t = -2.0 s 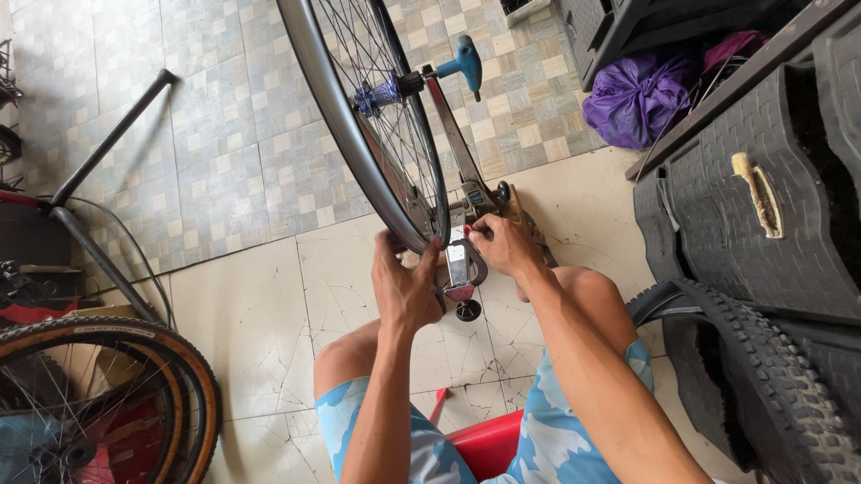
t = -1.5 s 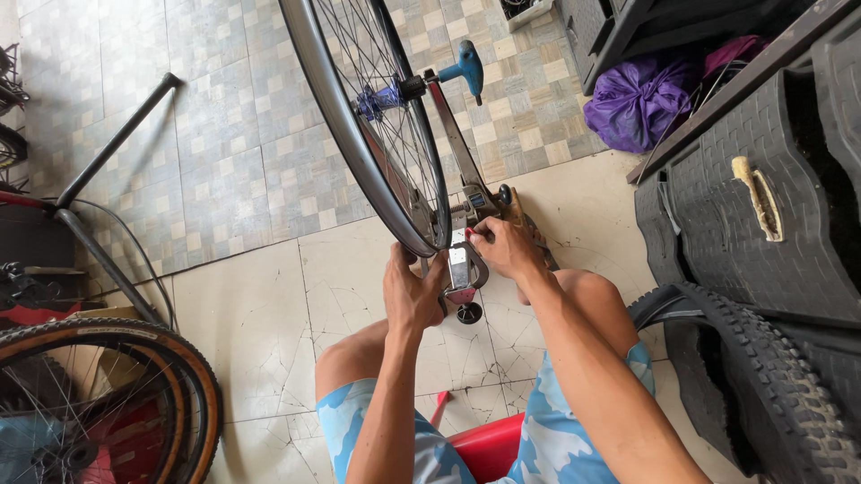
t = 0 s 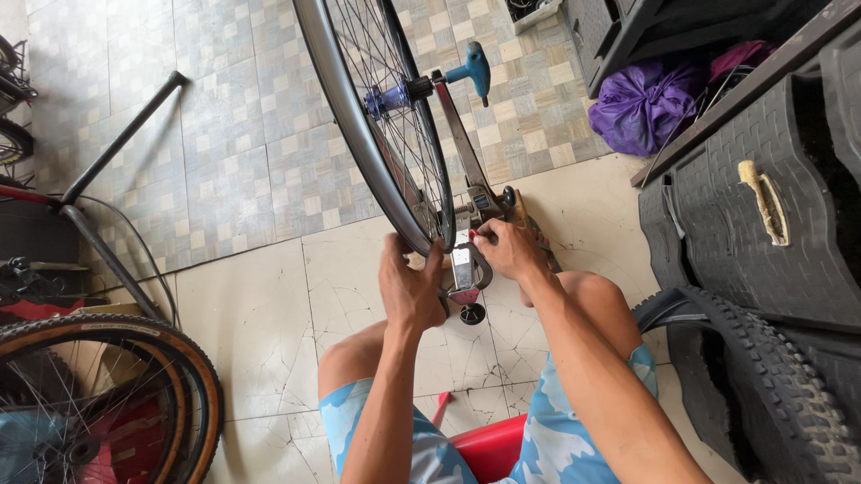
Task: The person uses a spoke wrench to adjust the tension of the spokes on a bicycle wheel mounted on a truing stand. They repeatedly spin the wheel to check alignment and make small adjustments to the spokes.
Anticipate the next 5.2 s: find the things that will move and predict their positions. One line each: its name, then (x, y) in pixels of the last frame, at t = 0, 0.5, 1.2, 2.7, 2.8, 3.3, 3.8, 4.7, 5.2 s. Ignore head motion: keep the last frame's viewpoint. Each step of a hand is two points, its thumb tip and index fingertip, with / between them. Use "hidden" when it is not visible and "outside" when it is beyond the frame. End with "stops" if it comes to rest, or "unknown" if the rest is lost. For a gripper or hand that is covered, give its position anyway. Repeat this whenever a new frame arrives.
left hand: (439, 242)/(415, 245) (437, 237)/(408, 229) (439, 242)/(412, 238) (452, 257)/(430, 246) (444, 250)/(419, 243) (422, 263)/(412, 235) (425, 274)/(411, 242) (426, 274)/(416, 244) (433, 280)/(427, 254)

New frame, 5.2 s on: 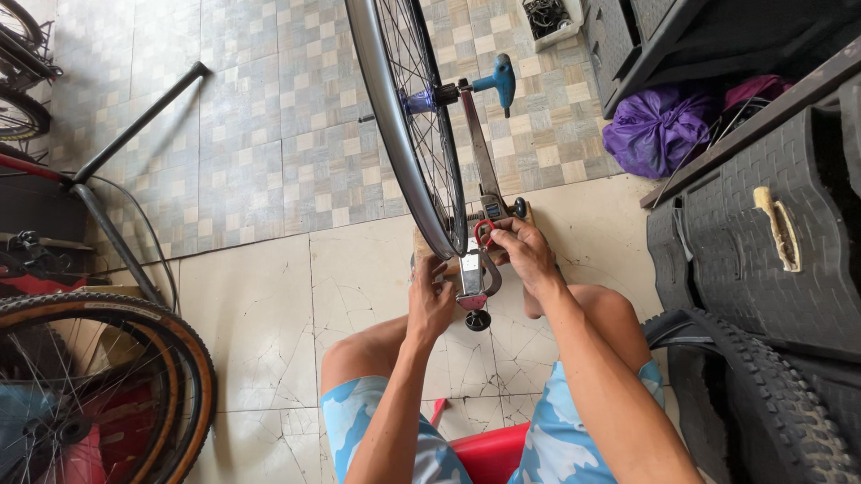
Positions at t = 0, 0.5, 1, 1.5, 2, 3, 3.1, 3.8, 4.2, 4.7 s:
small red spoke wrench: (484, 233) (481, 231) (469, 227) (471, 226) (463, 229) (464, 228) (463, 229) (462, 224) (465, 224) (456, 226)
left hand: (445, 280)/(441, 254) (436, 271)/(441, 251) (442, 220)/(443, 222) (459, 223)/(456, 220) (455, 217)/(458, 219) (466, 226)/(451, 237) (466, 224)/(451, 234) (443, 212)/(445, 231) (448, 222)/(445, 224) (444, 219)/(446, 218)
right hand: (495, 231)/(488, 231) (489, 233)/(487, 232) (473, 229)/(477, 231) (468, 230)/(475, 233) (459, 240)/(475, 226) (460, 238)/(463, 233) (461, 240)/(461, 235) (465, 227)/(466, 231) (463, 230)/(470, 233) (450, 237)/(461, 225)

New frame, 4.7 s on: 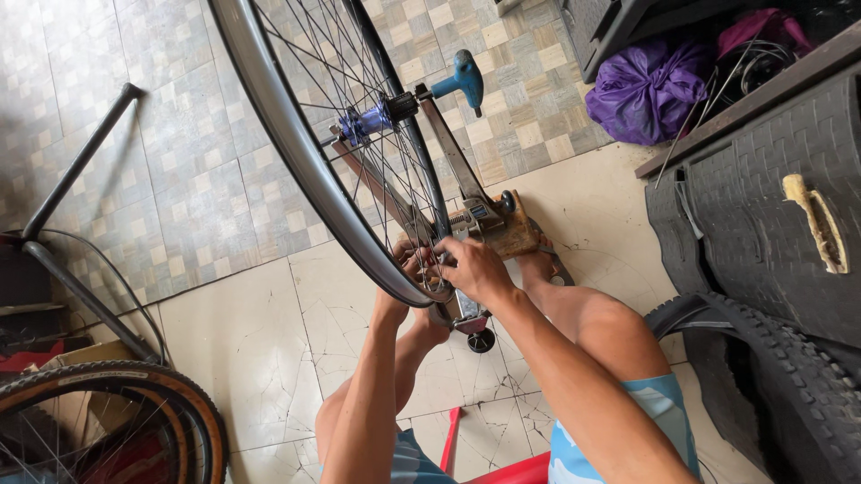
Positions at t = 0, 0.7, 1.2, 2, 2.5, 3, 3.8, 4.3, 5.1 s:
small red spoke wrench: (436, 255) (432, 262) (439, 258) (456, 232) (449, 253) (442, 256) (441, 263) (445, 259) (443, 252)
left hand: (421, 251)/(423, 246) (431, 256)/(434, 255) (433, 251)/(428, 265) (436, 255)/(429, 254) (436, 248)/(432, 246) (434, 247)/(431, 245) (439, 249)/(434, 249) (440, 245)/(431, 249) (426, 248)/(424, 243)
right hand: (431, 271)/(441, 251) (435, 274)/(443, 268) (440, 265)/(441, 263) (455, 237)/(459, 236) (438, 266)/(454, 261) (434, 271)/(448, 262) (440, 272)/(455, 265) (440, 264)/(431, 270) (432, 263)/(452, 257)

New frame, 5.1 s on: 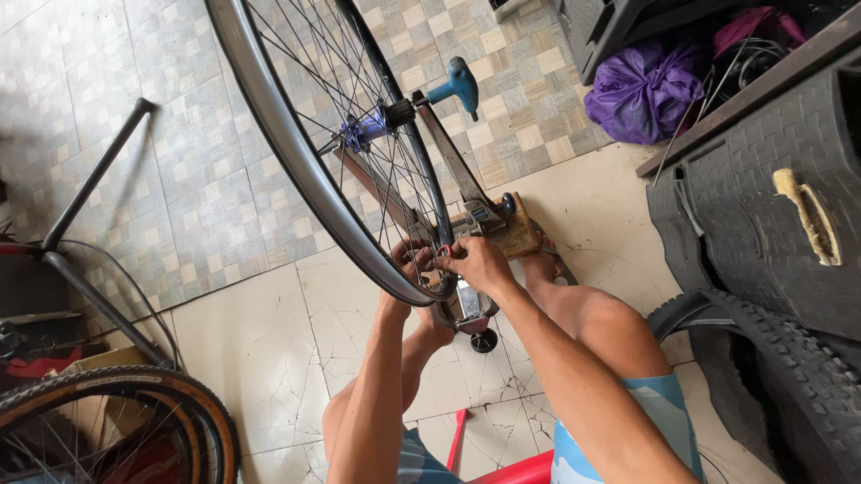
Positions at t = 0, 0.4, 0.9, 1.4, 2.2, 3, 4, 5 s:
bicycle wheel with gray rim and blue hub: (359, 130) (365, 131) (365, 130) (365, 131) (362, 130) (368, 131) (381, 128) (386, 120)
left hand: (427, 249)/(425, 244) (427, 249)/(427, 245) (421, 262)/(435, 261) (441, 252)/(437, 256) (435, 243)/(431, 244) (440, 254)/(446, 259) (433, 250)/(428, 261) (442, 260)/(435, 250)
right hand: (433, 263)/(453, 258) (429, 274)/(441, 262) (431, 279)/(441, 264) (445, 265)/(445, 256) (451, 260)/(456, 260) (442, 273)/(450, 266) (454, 264)/(449, 260) (455, 252)/(457, 248)

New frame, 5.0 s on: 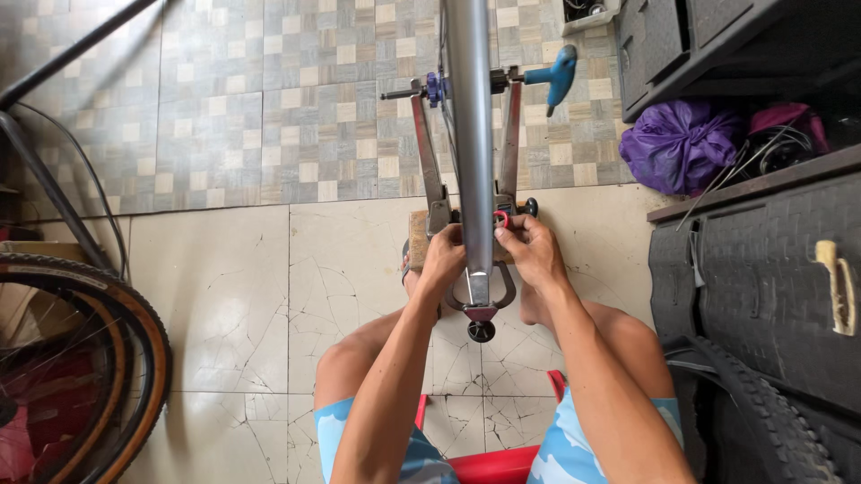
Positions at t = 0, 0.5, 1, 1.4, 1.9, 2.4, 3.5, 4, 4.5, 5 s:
bicycle wheel with gray rim and blue hub: (467, 86) (434, 85) (437, 88) (431, 83) (448, 87) (469, 94) (460, 89) (441, 86) stops
small red spoke wrench: (500, 221) (517, 248) (522, 244) (519, 241) (517, 243) (515, 245) (514, 244) (514, 246) (513, 245) (489, 237)
left hand: (480, 236)/(471, 227) (474, 222)/(463, 216) (476, 225)/(465, 221) (470, 234)/(460, 233) (472, 238)/(461, 237) (455, 174)/(444, 198) (415, 185)/(430, 183) (441, 218)/(455, 230) (445, 209)/(450, 211) (469, 223)/(469, 227)
right hand: (500, 231)/(500, 228) (519, 254)/(518, 251) (523, 252)/(524, 249) (521, 251)/(524, 247) (518, 252)/(522, 248) (518, 253)/(520, 250) (518, 255)/(521, 251) (516, 255)/(520, 253) (516, 255)/(518, 253) (491, 243)/(494, 242)

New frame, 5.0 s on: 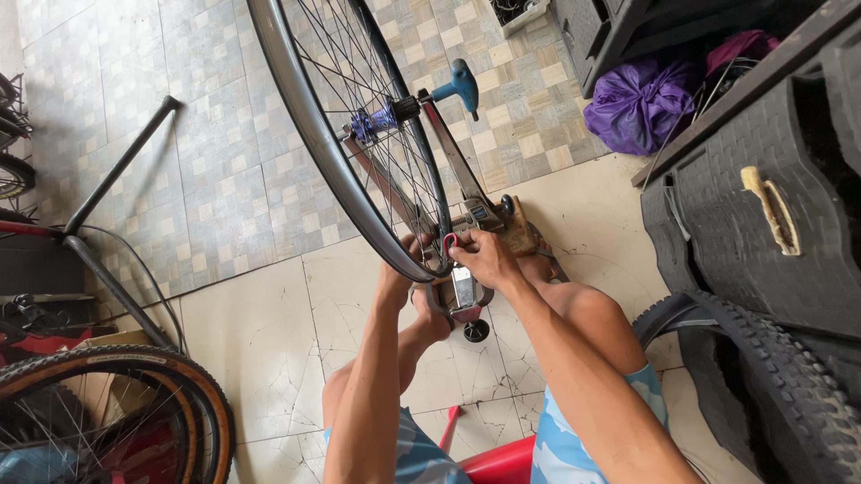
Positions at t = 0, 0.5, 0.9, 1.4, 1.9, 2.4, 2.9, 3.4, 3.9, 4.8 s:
small red spoke wrench: (451, 245) (439, 242) (438, 243) (435, 243) (447, 240) (440, 238) (435, 241) (438, 242) (447, 215) (435, 243)
right hand: (452, 250)/(457, 248) (436, 254)/(447, 249) (438, 254)/(442, 247) (440, 254)/(442, 248) (446, 250)/(443, 248) (442, 245)/(448, 244) (436, 250)/(441, 245) (439, 247)/(433, 242) (450, 222)/(455, 221) (436, 251)/(443, 245)

